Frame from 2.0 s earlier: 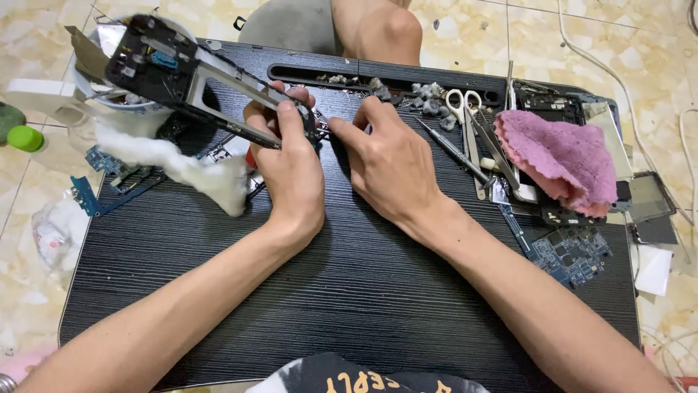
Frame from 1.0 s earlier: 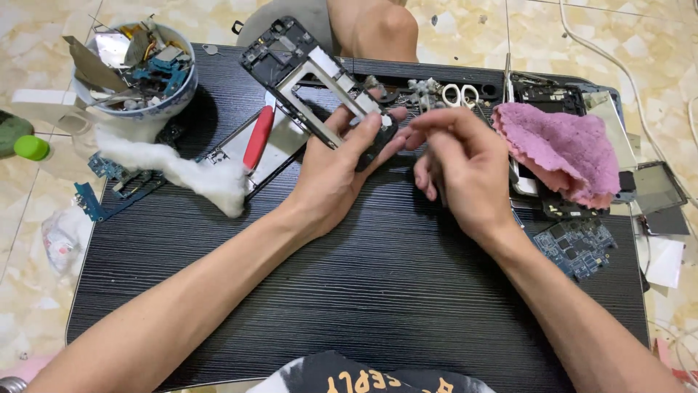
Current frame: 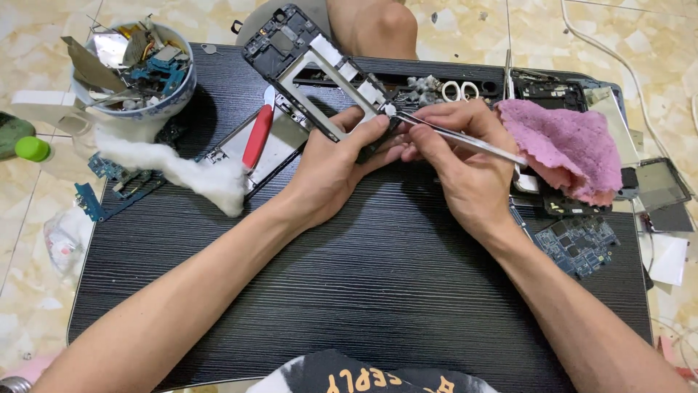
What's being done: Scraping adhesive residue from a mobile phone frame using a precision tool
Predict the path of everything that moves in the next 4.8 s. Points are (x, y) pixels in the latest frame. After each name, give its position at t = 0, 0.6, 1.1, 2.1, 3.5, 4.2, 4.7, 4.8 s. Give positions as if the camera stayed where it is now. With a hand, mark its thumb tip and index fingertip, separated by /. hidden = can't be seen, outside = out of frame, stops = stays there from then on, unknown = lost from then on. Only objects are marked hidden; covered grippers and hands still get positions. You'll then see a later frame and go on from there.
silver metal tweezers: (462, 139) (454, 153) (455, 157) (461, 147) (460, 144) (459, 143) (455, 148) (452, 152)
right hand: (419, 136)/(435, 129) (412, 140)/(424, 149) (411, 140)/(424, 151) (420, 127)/(433, 143) (418, 126)/(433, 139) (418, 128)/(428, 139) (415, 132)/(428, 143) (408, 138)/(425, 150)

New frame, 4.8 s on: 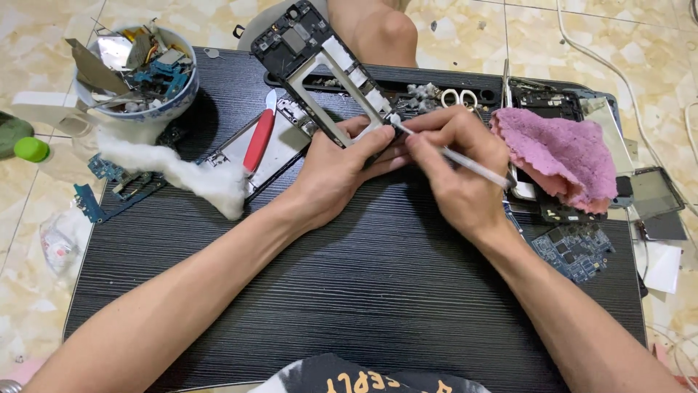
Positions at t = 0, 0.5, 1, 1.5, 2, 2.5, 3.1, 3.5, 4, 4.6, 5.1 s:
right hand: (411, 142)/(427, 154) (423, 132)/(434, 146) (422, 132)/(429, 143) (412, 140)/(425, 154) (412, 143)/(428, 154) (415, 141)/(430, 152) (410, 143)/(424, 152) (422, 132)/(433, 145) (419, 135)/(430, 147) (420, 135)/(434, 147) (416, 140)/(431, 154)

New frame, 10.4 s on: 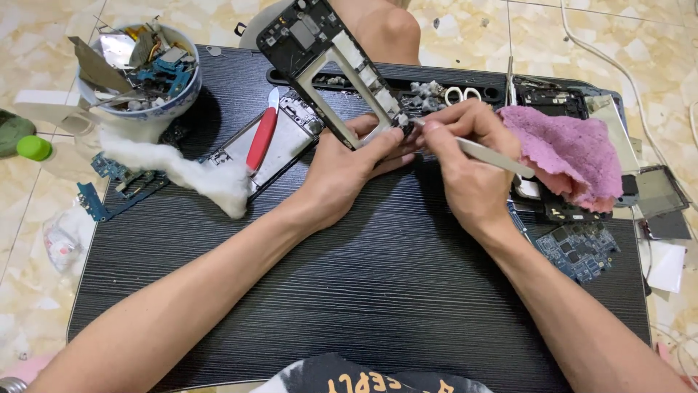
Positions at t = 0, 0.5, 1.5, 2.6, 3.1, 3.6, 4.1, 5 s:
silver metal tweezers: (473, 150) (468, 153) (465, 149) (462, 151) (459, 154) (456, 157) (459, 156) (463, 151)
right hand: (432, 128)/(442, 144) (424, 130)/(436, 145) (420, 134)/(433, 148) (418, 135)/(430, 147) (416, 139)/(430, 152) (415, 143)/(433, 157) (415, 141)/(434, 154) (420, 134)/(435, 149)

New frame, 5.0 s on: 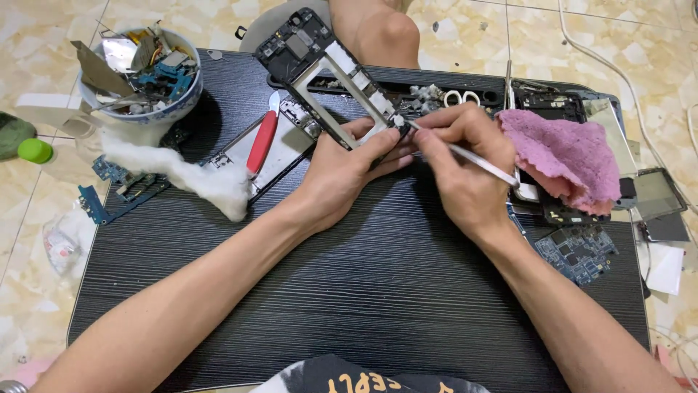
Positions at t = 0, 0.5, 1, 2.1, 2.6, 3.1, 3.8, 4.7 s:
silver metal tweezers: (464, 153) (458, 158) (458, 161) (470, 155) (468, 156) (467, 153) (462, 156) (450, 163)
left hand: (395, 135)/(408, 131) (395, 136)/(405, 133) (395, 136)/(406, 135) (400, 132)/(398, 124) (401, 130)/(395, 122) (398, 127)/(395, 118) (398, 128)/(397, 119) (397, 131)/(391, 118)

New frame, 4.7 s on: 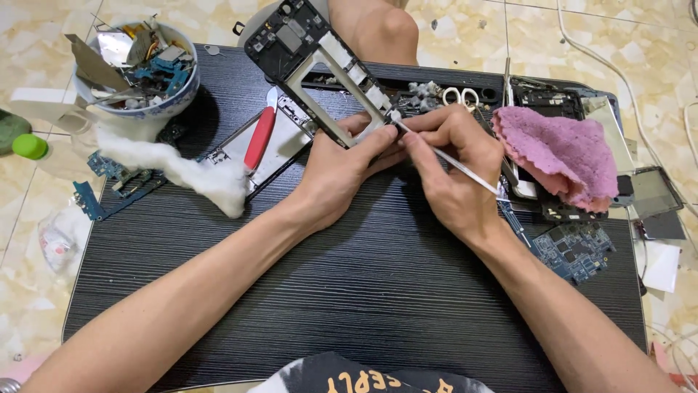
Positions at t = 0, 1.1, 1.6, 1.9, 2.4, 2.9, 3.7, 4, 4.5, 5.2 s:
silver metal tweezers: (448, 159) (461, 154) (456, 156) (453, 159) (450, 160) (449, 162) (449, 161) (460, 153) stops

